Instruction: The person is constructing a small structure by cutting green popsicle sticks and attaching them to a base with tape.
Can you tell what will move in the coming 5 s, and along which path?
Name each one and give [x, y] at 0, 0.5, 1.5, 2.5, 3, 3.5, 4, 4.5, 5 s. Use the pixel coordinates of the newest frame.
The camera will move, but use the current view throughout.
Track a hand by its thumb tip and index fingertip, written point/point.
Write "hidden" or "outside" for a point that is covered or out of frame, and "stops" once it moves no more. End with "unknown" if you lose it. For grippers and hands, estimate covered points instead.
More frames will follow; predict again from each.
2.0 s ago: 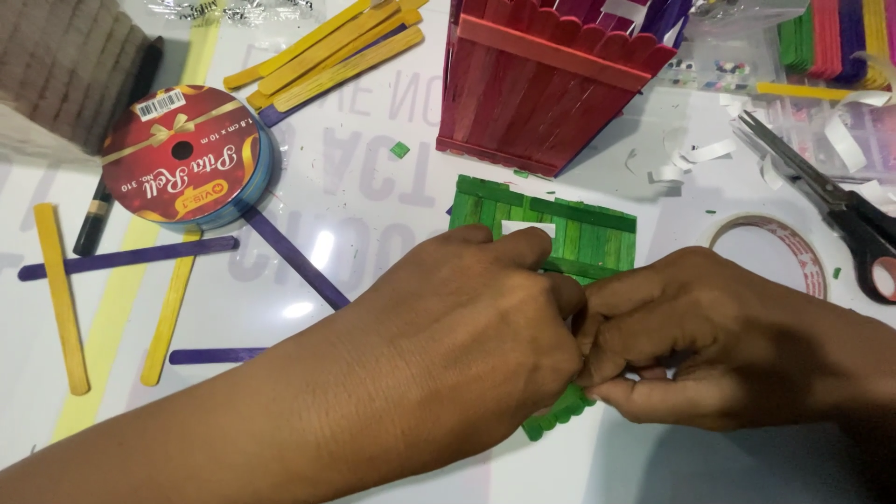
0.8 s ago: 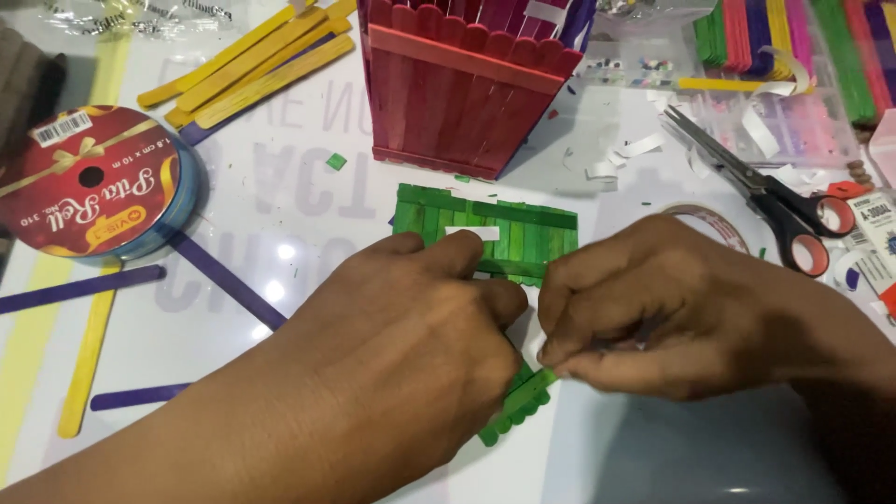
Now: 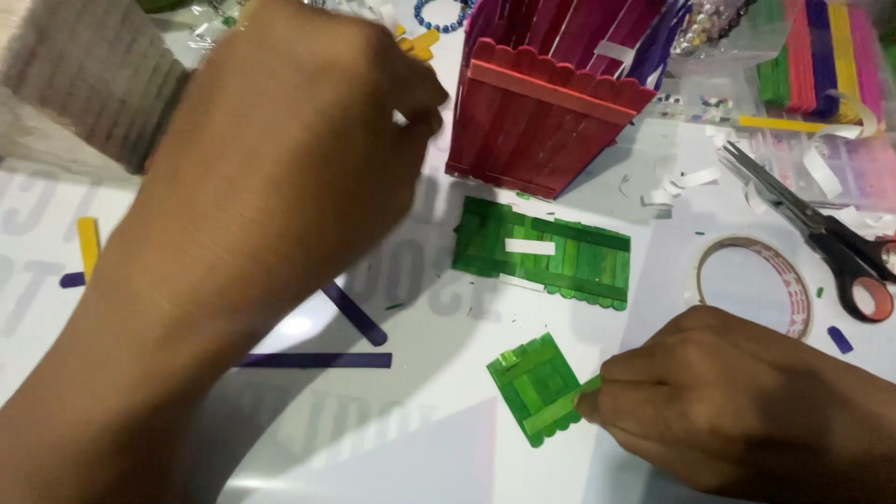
small green popsicle-stick panel: [538, 388] [538, 388] [538, 388] [545, 392] [559, 415] [579, 339] [595, 304] [602, 338] [591, 335]
green popsicle stick: [566, 405] [557, 408] [560, 406] [596, 389] [675, 353] stops
left hand: [359, 126]/[420, 147] [404, 87]/[381, 146] [521, 337]/[492, 340] [557, 387]/[506, 346] [533, 444]/[536, 363] [567, 354]/[594, 318] [630, 329]/[629, 302] [639, 368]/[644, 331] [619, 366]/[626, 329]
right hand: [591, 405]/[618, 419] [599, 400]/[606, 415] [601, 408]/[615, 415] [626, 385]/[649, 395] [636, 369]/[629, 323] [606, 375]/[614, 355] [616, 330]/[608, 325] [780, 249]/[776, 190] [860, 176]/[872, 137]

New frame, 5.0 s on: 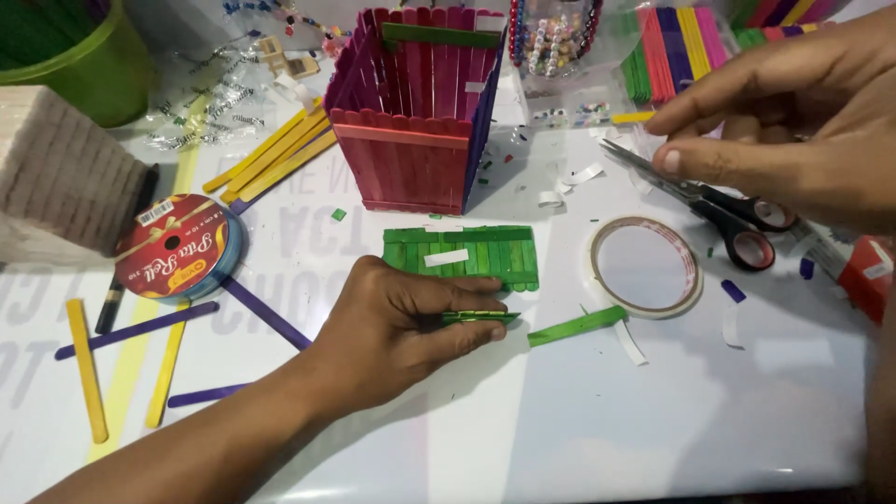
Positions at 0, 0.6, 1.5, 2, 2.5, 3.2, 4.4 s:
small green popsicle-stick panel: [480, 318] [470, 316] [471, 301] [463, 285] [455, 270] [441, 267] [456, 265]
black and red scissors: [692, 196] [692, 196] [692, 196] [692, 196] [692, 196] [693, 191] [553, 239]
left hand: [495, 338]/[505, 307] [494, 326]/[503, 307] [491, 313]/[489, 310] [492, 299]/[473, 320] [482, 282]/[484, 279] [470, 264]/[482, 259] [476, 277]/[491, 263]
right hand: [643, 152]/[647, 120] [511, 338]/[501, 325] [500, 300]/[517, 307] [509, 286]/[506, 273] [491, 280]/[497, 278] [686, 210]/[687, 175] [555, 257]/[521, 209]

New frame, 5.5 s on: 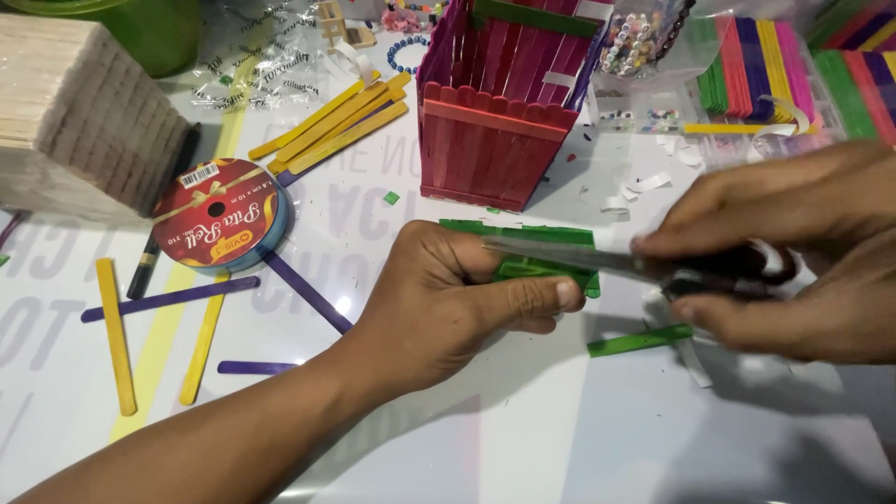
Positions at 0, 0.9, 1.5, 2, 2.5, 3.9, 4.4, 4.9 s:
small green popsicle-stick panel: [539, 279] [548, 276] [551, 286] [556, 289] [538, 269] [526, 260] [531, 271] [519, 248]
black and red scissors: [651, 266] [696, 261] [666, 258] [687, 257] [756, 189] [663, 238] [648, 271] [766, 183]
left hand: [573, 294]/[577, 288] [575, 301]/[579, 291] [581, 315]/[567, 320] [584, 314]/[571, 327] [562, 287]/[575, 268] [563, 270]/[561, 264] [570, 289]/[570, 276] [540, 232]/[552, 242]
right hand: [660, 295]/[628, 234] [672, 293]/[638, 224] [668, 296]/[636, 233] [707, 305]/[662, 225] [781, 238]/[741, 155] [681, 274]/[654, 212] [665, 307]/[633, 244] [780, 213]/[760, 161]

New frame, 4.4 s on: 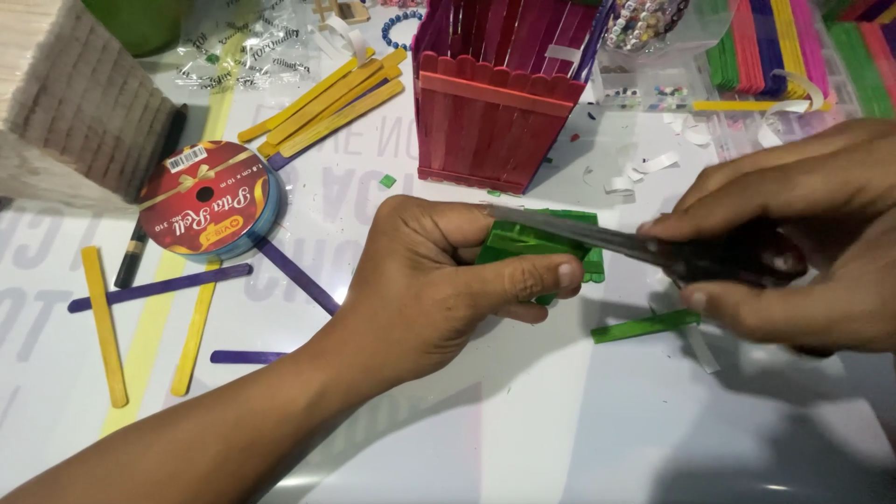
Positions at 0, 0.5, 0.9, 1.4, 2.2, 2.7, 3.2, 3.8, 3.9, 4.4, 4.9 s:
small green popsicle-stick panel: [532, 253] [519, 229] [519, 230] [536, 245] [545, 251] [528, 231] [565, 231] [529, 365] [514, 361] [537, 354] [538, 353]
black and red scissors: [655, 252] [777, 161] [720, 195] [713, 188] stops
left hand: [573, 272]/[573, 259] [542, 211]/[554, 223] [545, 223]/[555, 207] [560, 247]/[570, 223] [573, 258]/[576, 239] [549, 228]/[556, 191] [558, 231]/[574, 218] [559, 278]/[534, 259] [523, 294]/[522, 283] [532, 360]/[492, 357] [534, 375]/[516, 350]
right hand: [671, 290]/[639, 225] [790, 193]/[770, 139] [725, 194]/[737, 125] [596, 254]/[597, 247] [588, 252]/[589, 242] [568, 275]/[566, 252] [593, 266]/[583, 251] [561, 360]/[566, 369] [559, 352]/[547, 322] [602, 289]/[608, 274] [573, 340]/[570, 343]

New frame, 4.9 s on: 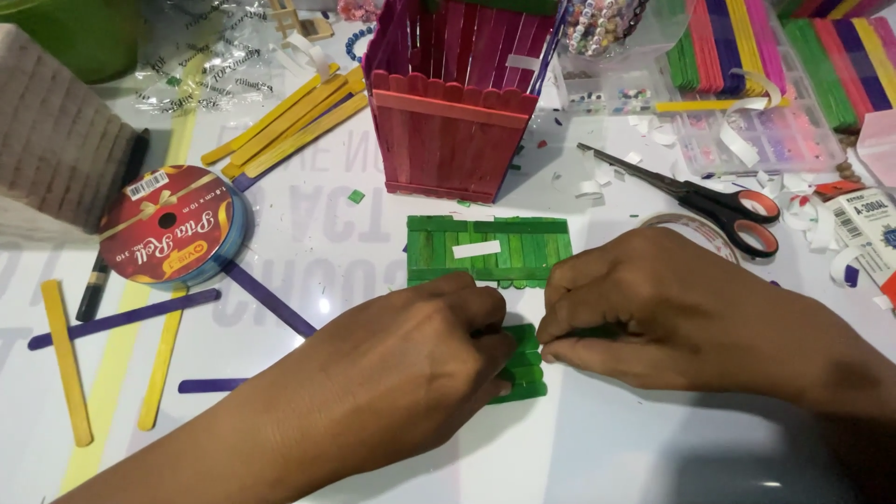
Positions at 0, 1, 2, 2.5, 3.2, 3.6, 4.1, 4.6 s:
small green popsicle-stick panel: [514, 363] [493, 342] [486, 347] [515, 373] [523, 362] [510, 352] [488, 349] [488, 351]
green popsicle stick: [596, 348] [596, 348] [618, 324] [597, 307] [562, 302] [532, 316] [486, 329] [491, 322]
left hand: [511, 385]/[493, 361] [459, 341]/[442, 361] [451, 304]/[475, 296] [532, 434]/[489, 372] [491, 400]/[460, 408] [527, 406]/[481, 371] [388, 318]/[384, 345] [410, 327]/[417, 358]
right hand: [545, 349]/[544, 352] [620, 227]/[616, 201] [626, 335]/[619, 333] [607, 329]/[587, 317] [595, 333]/[587, 300] [564, 334]/[553, 313] [529, 349]/[517, 329] [526, 342]/[513, 325]

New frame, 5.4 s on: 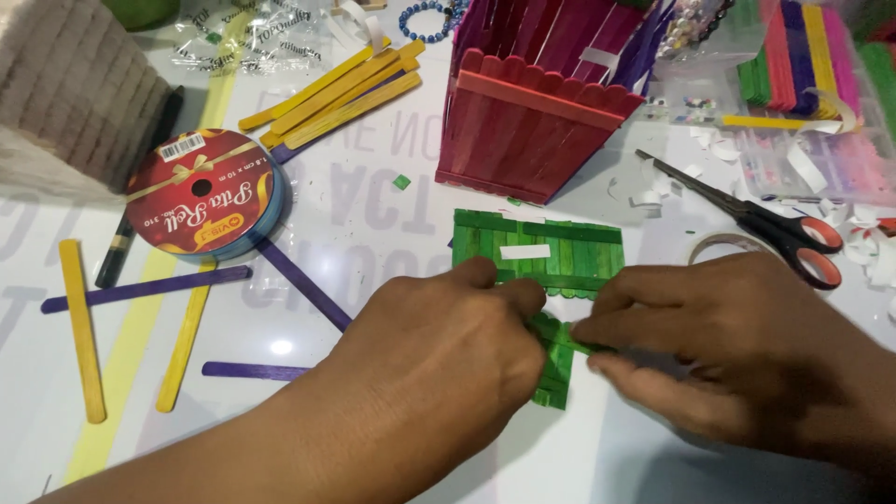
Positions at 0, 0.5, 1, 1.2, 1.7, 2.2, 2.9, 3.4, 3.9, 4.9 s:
green popsicle stick: [573, 337] [575, 338] [579, 338] [575, 339] [569, 338] [568, 336] [576, 342] [575, 338] [587, 345] [611, 332]
left hand: [486, 356]/[489, 381] [511, 365]/[499, 385] [538, 382]/[509, 350] [546, 383]/[521, 336] [543, 389]/[509, 355] [541, 384]/[508, 362] [522, 364]/[496, 380] [548, 362]/[506, 371] [563, 342]/[521, 357] [583, 344]/[585, 345]
right hand: [595, 361]/[575, 341] [588, 358]/[578, 345] [593, 359]/[580, 349] [594, 359]/[571, 346] [594, 358]/[569, 345] [594, 354]/[569, 345] [730, 245]/[721, 213] [811, 252]/[808, 233] [606, 359]/[598, 337] [734, 339]/[712, 294]

